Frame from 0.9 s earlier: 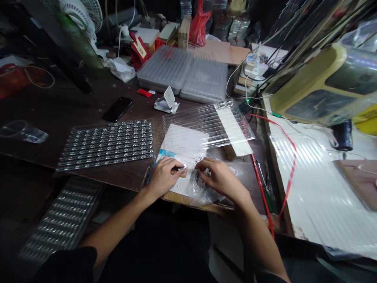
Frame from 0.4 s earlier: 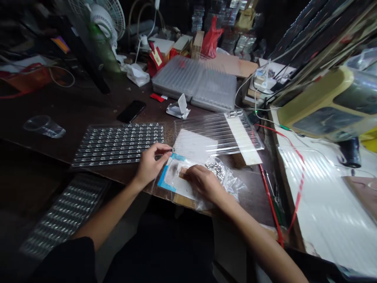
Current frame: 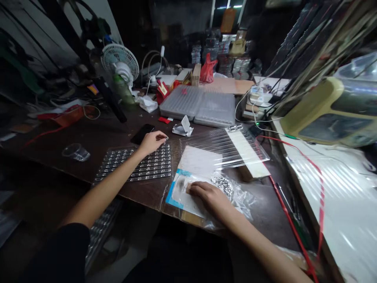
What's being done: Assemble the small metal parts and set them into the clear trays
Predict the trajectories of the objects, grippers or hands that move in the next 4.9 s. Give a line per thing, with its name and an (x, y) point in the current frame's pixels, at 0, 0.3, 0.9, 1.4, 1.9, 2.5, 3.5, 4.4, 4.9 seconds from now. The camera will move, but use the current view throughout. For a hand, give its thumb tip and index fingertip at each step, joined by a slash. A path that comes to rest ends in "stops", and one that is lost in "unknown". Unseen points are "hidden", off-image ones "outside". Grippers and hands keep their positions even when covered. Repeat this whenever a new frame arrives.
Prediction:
small shiny metal part: hidden hidden hidden (234, 127) (193, 184) (195, 189) (202, 188) (200, 187) (162, 149)
left hand: (166, 139)/(166, 138) (168, 141)/(168, 141) (218, 131)/(219, 132) (233, 129)/(232, 130) (193, 185)/(193, 183) (194, 191)/(194, 189) (201, 189)/(200, 188) (197, 187)/(197, 189) (160, 150)/(162, 149)
right hand: (197, 192)/(190, 191) (215, 184)/(207, 183) (225, 203)/(219, 204) (218, 182)/(213, 183) (207, 184)/(200, 183) (202, 188)/(196, 187) (218, 205)/(218, 198) (208, 186)/(200, 184) (194, 196)/(190, 194)

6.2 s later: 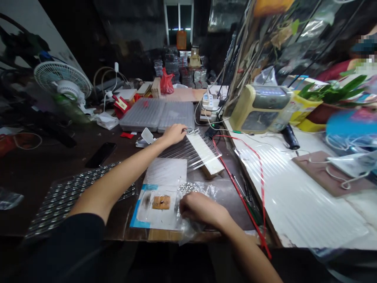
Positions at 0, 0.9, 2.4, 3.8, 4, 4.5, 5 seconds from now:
small shiny metal part: hidden (158, 188) (159, 199) (153, 197) (161, 195) (166, 196) (163, 194)
left hand: (186, 132)/(188, 131) (155, 189)/(160, 188) (157, 202)/(160, 199) (150, 198)/(153, 193) (159, 197)/(161, 193) (165, 200)/(166, 198) (158, 196)/(161, 194)
right hand: (187, 212)/(182, 216) (190, 193)/(187, 186) (167, 189)/(167, 190) (162, 206)/(159, 205) (174, 199)/(173, 200) (187, 201)/(184, 206) (184, 204)/(183, 209)

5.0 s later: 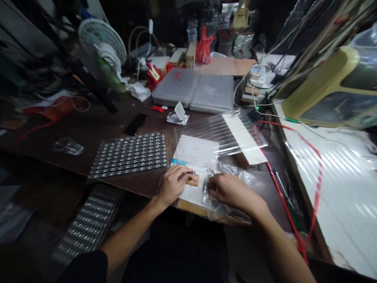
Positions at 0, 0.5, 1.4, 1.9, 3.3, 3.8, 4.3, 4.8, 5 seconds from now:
small shiny metal part: (194, 173) (162, 133) hidden hidden hidden hidden hidden hidden hidden
small shiny metal part: hidden hidden hidden (236, 111) (189, 177) (183, 175) (190, 169) (196, 177) (196, 177)
left hand: (189, 173)/(192, 172) (161, 130)/(161, 131) (222, 114)/(224, 115) (236, 111)/(234, 112) (187, 179)/(189, 178) (181, 175)/(181, 175) (187, 170)/(187, 169) (195, 178)/(193, 179) (194, 178)/(194, 180)
right hand: (214, 187)/(212, 191) (195, 178)/(190, 180) (202, 182)/(199, 181) (219, 187)/(216, 187) (197, 173)/(191, 174) (189, 179)/(187, 178) (194, 177)/(189, 175) (209, 174)/(206, 175) (214, 185)/(210, 181)

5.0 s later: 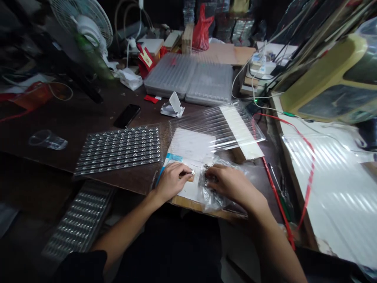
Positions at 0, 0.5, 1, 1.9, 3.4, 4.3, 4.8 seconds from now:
small shiny metal part: (193, 172) (153, 120) (153, 125) hidden hidden hidden hidden
left hand: (191, 174)/(190, 176) (153, 122)/(153, 119) (152, 125)/(153, 123) (158, 121)/(159, 120) (183, 169)/(182, 166) (184, 176)/(185, 173) (179, 167)/(180, 166)
right hand: (210, 181)/(207, 177) (214, 181)/(210, 184) (192, 173)/(187, 174) (219, 181)/(216, 181) (199, 168)/(192, 169) (192, 174)/(186, 173) (184, 177)/(182, 176)

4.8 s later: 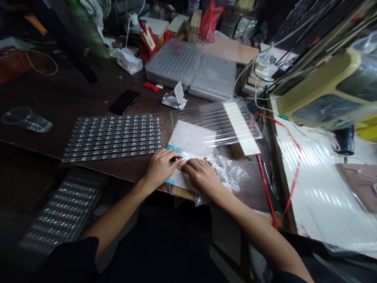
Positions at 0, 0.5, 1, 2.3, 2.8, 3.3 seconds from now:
empty clear ribbed tray: (321, 195) (321, 195) (321, 195) (321, 195) (357, 212) (235, 178)
small shiny metal part: (180, 160) (194, 166) (194, 165) hidden hidden hidden
left hand: (181, 160)/(181, 158) (193, 166)/(192, 166) (193, 168)/(193, 168) (153, 117)/(153, 115) (158, 167)/(165, 164) outside/(30, 130)
right hand: (186, 170)/(183, 169) (208, 163)/(204, 162) (207, 164)/(203, 165) (313, 191)/(306, 184) outside unknown

